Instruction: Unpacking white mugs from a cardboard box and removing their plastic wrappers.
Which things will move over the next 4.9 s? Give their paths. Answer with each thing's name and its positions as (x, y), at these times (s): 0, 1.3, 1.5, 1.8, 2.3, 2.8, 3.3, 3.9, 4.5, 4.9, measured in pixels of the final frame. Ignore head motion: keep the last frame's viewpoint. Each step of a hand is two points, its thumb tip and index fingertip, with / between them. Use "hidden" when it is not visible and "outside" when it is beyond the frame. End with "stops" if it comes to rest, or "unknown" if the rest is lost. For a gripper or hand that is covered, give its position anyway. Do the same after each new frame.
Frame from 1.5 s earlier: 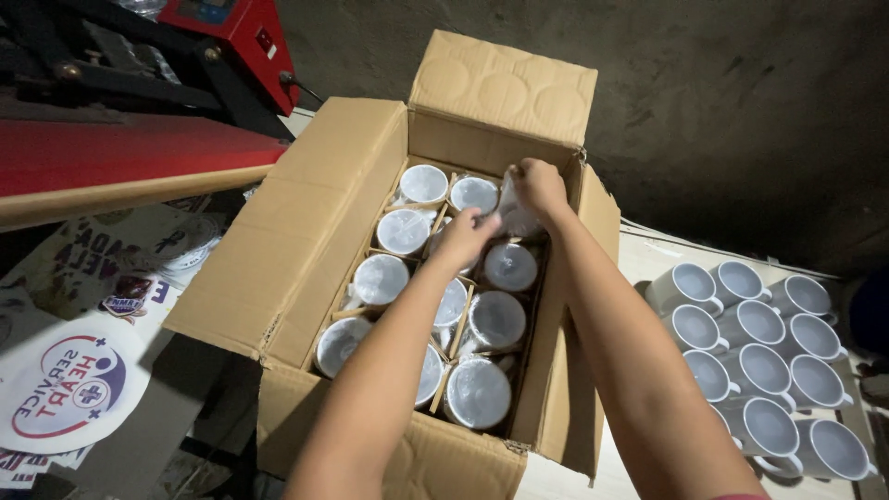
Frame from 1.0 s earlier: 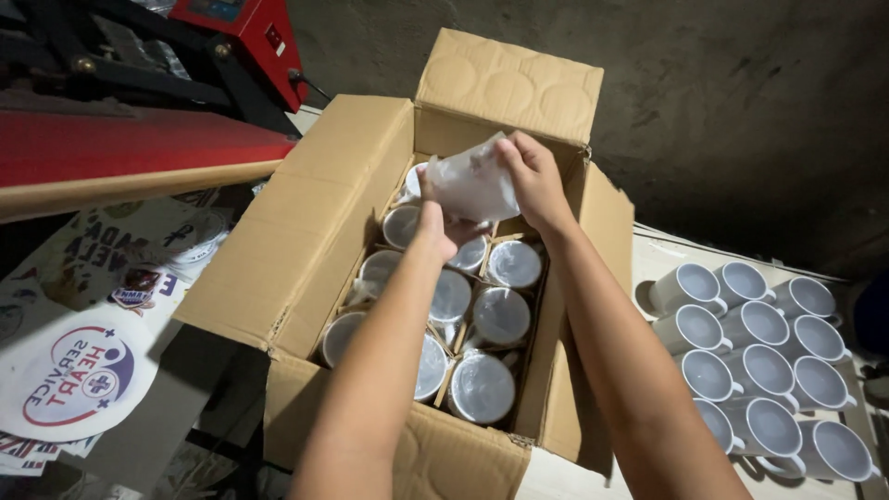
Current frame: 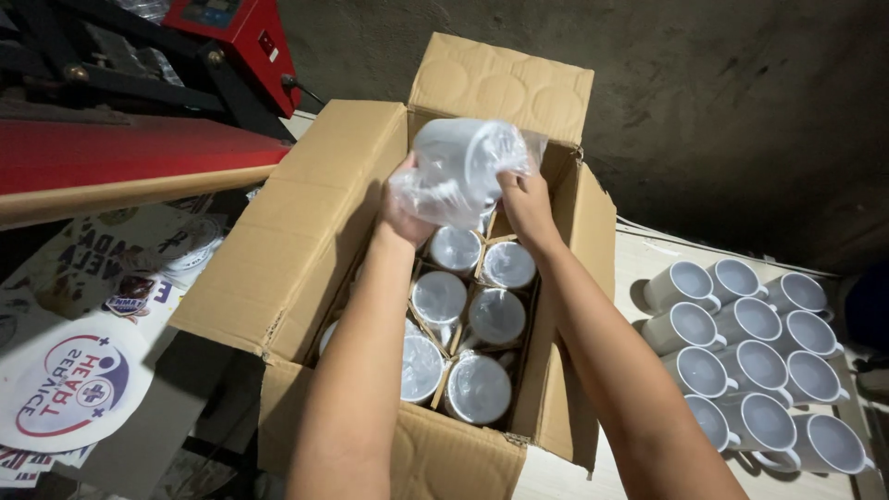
white mug: (464, 158) (476, 178) (504, 173) (582, 164) (659, 226) (624, 287) (615, 288) (640, 282) stops
clear plastic wrapper: (451, 181) (462, 186) (477, 196) (500, 191) (508, 191) (586, 253) (582, 283) (630, 143) (501, 204) (502, 215)
left hand: (406, 151)/(441, 142) (432, 154)/(452, 156) (443, 164)/(459, 161) (463, 187)/(470, 163) (494, 217)/(489, 199) (605, 297)/(603, 293) (591, 326)/(590, 327) (602, 169)/(618, 146) (491, 208)/(491, 191) (516, 235)/(515, 226)
right hand: (498, 163)/(501, 149) (475, 189)/(514, 138) (509, 179)/(534, 148) (600, 173)/(613, 143) (641, 247)/(667, 204) (607, 286)/(604, 256) (621, 306)/(597, 269) (620, 178)/(627, 139) (513, 198)/(512, 169) (519, 221)/(520, 225)

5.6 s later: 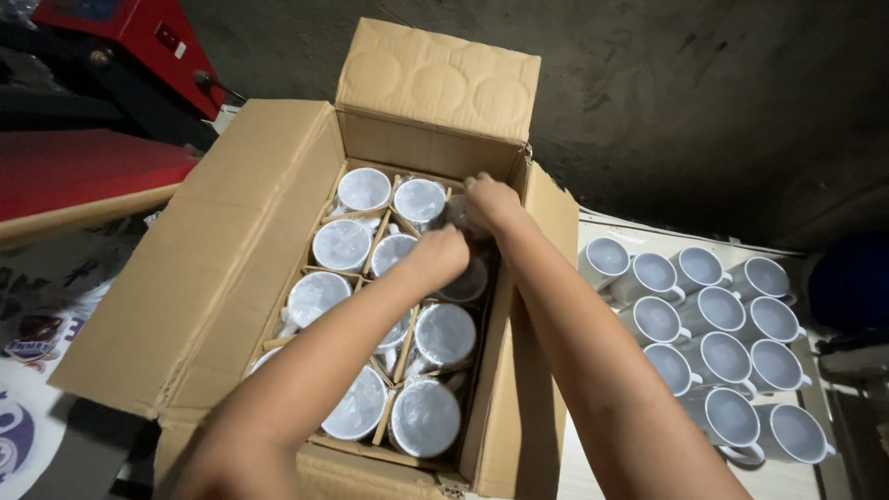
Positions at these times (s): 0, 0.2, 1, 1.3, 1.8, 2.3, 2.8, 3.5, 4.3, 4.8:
white mug: (467, 278) (467, 275) (446, 264) (419, 246) (402, 182) (383, 186) (378, 181) (379, 196) (345, 185) (398, 177)
clear plastic wrapper: (467, 278) (467, 275) (445, 267) (420, 249) (410, 160) (396, 172) (385, 176) (378, 182) (374, 158) (406, 168)
left hand: (455, 247)/(453, 247) (467, 267)/(468, 266) (460, 221)/(463, 219) (425, 193)/(453, 179) (347, 159)/(402, 170) (349, 149)/(396, 142) (397, 177)/(389, 145) (329, 160)/(370, 145) (301, 156)/(347, 123) (328, 152)/(351, 162)
right hand: (470, 204)/(472, 198) (475, 189)/(471, 177) (458, 152)/(461, 149) (448, 155)/(437, 169) (468, 123)/(450, 122) (462, 136)/(442, 137) (429, 195)/(425, 191) (431, 165)/(431, 154) (418, 182)/(419, 172) (448, 161)/(445, 159)

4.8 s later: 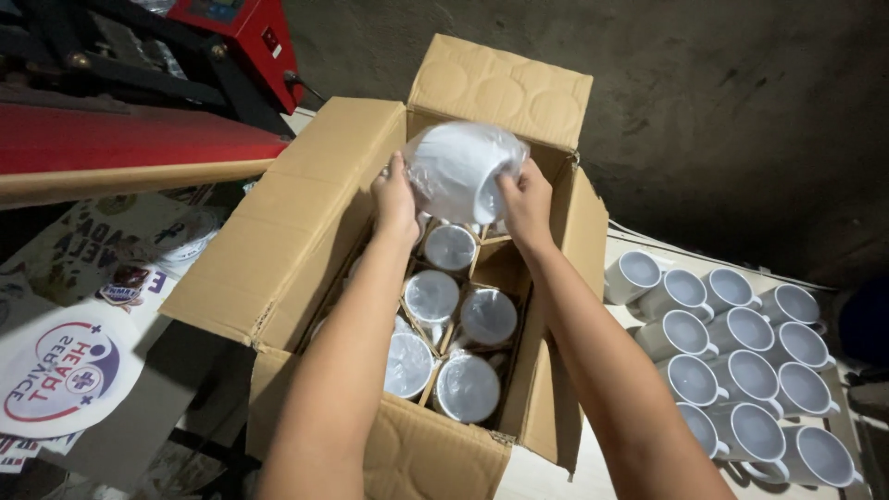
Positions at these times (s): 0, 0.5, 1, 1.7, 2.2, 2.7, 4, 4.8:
white mug: (465, 171) (512, 146) (531, 149) (526, 162) (589, 143) (723, 276) (650, 330) (629, 311)
clear plastic wrapper: (465, 169) (506, 166) (503, 244) (501, 269) (491, 269) stops
left hand: (392, 155)/(409, 167) (483, 181)/(466, 126) (518, 273)/(516, 264) (520, 259)/(516, 262) (610, 189)/(589, 121) (710, 282)/(686, 240) (650, 339)/(615, 327) (501, 215)/(490, 219)
right hand: (501, 169)/(497, 168) (536, 157)/(507, 168) (548, 178)/(532, 175) (547, 185)/(526, 193) (591, 186)/(568, 196) (753, 274)/(735, 289) (667, 327)/(670, 320) (520, 218)/(522, 213)

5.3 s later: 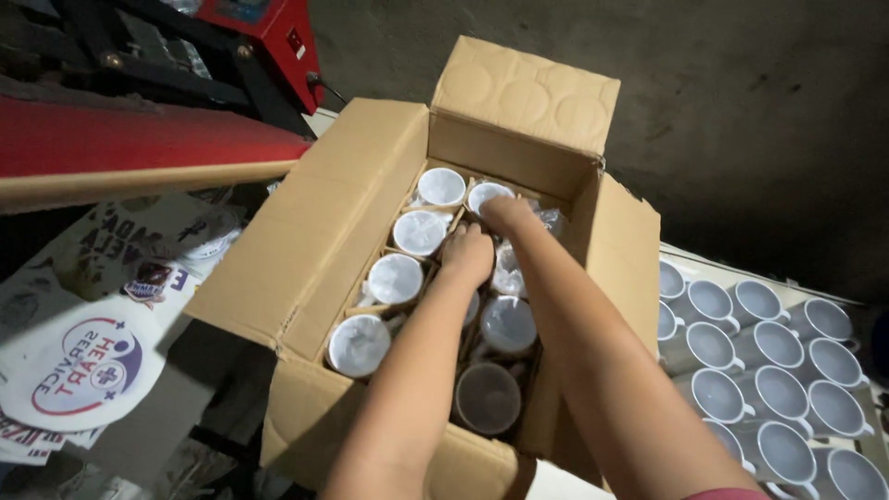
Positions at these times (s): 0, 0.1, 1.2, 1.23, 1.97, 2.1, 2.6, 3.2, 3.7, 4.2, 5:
white mug: (489, 199) (489, 200) (457, 177) (457, 177) (477, 179) (482, 184) (473, 184) (488, 170) (497, 175) (496, 177) (494, 182)
clear plastic wrapper: (489, 199) (489, 200) (456, 185) (455, 185) (479, 186) (483, 193) (472, 204) (458, 177) (441, 182) (440, 202) (443, 211)
left hand: (481, 244)/(479, 242) (479, 251)/(478, 250) (407, 158)/(443, 162) (405, 159)/(442, 162) (416, 154)/(450, 158) (429, 152)/(462, 157) (414, 164)/(426, 163) (393, 153)/(396, 152) (409, 175)/(398, 149) (469, 197)/(461, 193) (475, 237)/(476, 232)
right hand: (489, 222)/(492, 219) (484, 220)/(488, 221) (468, 180)/(482, 168) (471, 178)/(485, 168) (517, 168)/(519, 140) (518, 169)/(514, 146) (517, 173)/(511, 163) (521, 160)/(516, 154) (476, 187)/(518, 136) (477, 194)/(509, 144) (478, 198)/(516, 147)

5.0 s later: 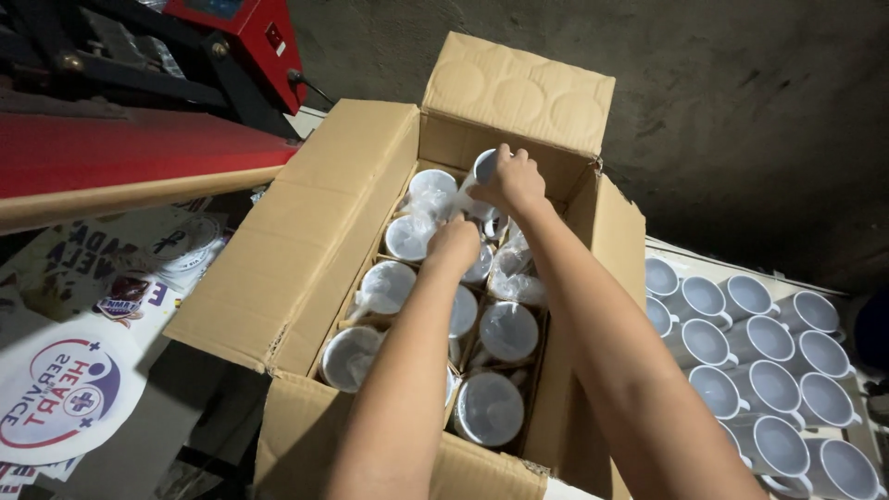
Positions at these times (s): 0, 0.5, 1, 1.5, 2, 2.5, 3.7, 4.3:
white mug: (485, 181) (481, 186) (483, 209) (481, 210) (479, 210) (477, 210) (411, 185) (407, 184)
clear plastic wrapper: (432, 211) (438, 215) (434, 210) (479, 204) (488, 217) (495, 174) (462, 206) (466, 181)
left hand: (466, 237)/(467, 232) (464, 244)/(465, 241) (468, 229)/(471, 230) (446, 179)/(448, 174) (473, 197)/(477, 186) (462, 225)/(458, 218) (406, 189)/(412, 173) (406, 191)/(411, 175)
right hand: (469, 197)/(507, 144) (466, 210)/(494, 149) (472, 223)/(490, 185) (480, 179)/(472, 174) (487, 212)/(494, 183) (509, 184)/(512, 165) (466, 214)/(467, 187) (467, 205)/(466, 178)

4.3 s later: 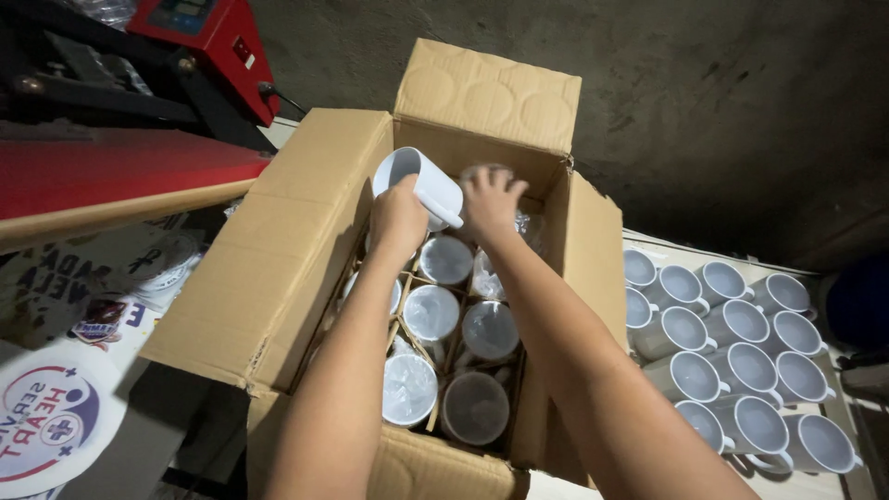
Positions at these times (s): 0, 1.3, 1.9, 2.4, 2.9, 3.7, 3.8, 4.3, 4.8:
white mug: (417, 187) (445, 166) (761, 245) (735, 397) (671, 399) (667, 389) stops
clear plastic wrapper: (472, 181) (472, 222) stops
white mug in plastic wrapper: (446, 260) (446, 260) (446, 260) (446, 260) (446, 260) (446, 260) (446, 260) (446, 260) (450, 284)
left hand: (413, 194)/(417, 177) (429, 184)/(435, 161) (785, 335)/(813, 317) (700, 360)/(693, 343) (637, 384)/(631, 379) (779, 371)/(768, 359) (809, 342)/(795, 327) (431, 259)/(433, 252) (421, 255)/(423, 255)
right hand: (473, 204)/(471, 177) (500, 172)/(486, 171) (794, 267)/(775, 249) (710, 361)/(702, 344) (653, 374)/(646, 361) (655, 337)/(654, 338) (665, 304)/(666, 306) (450, 253)/(452, 244) (439, 263)/(432, 252)

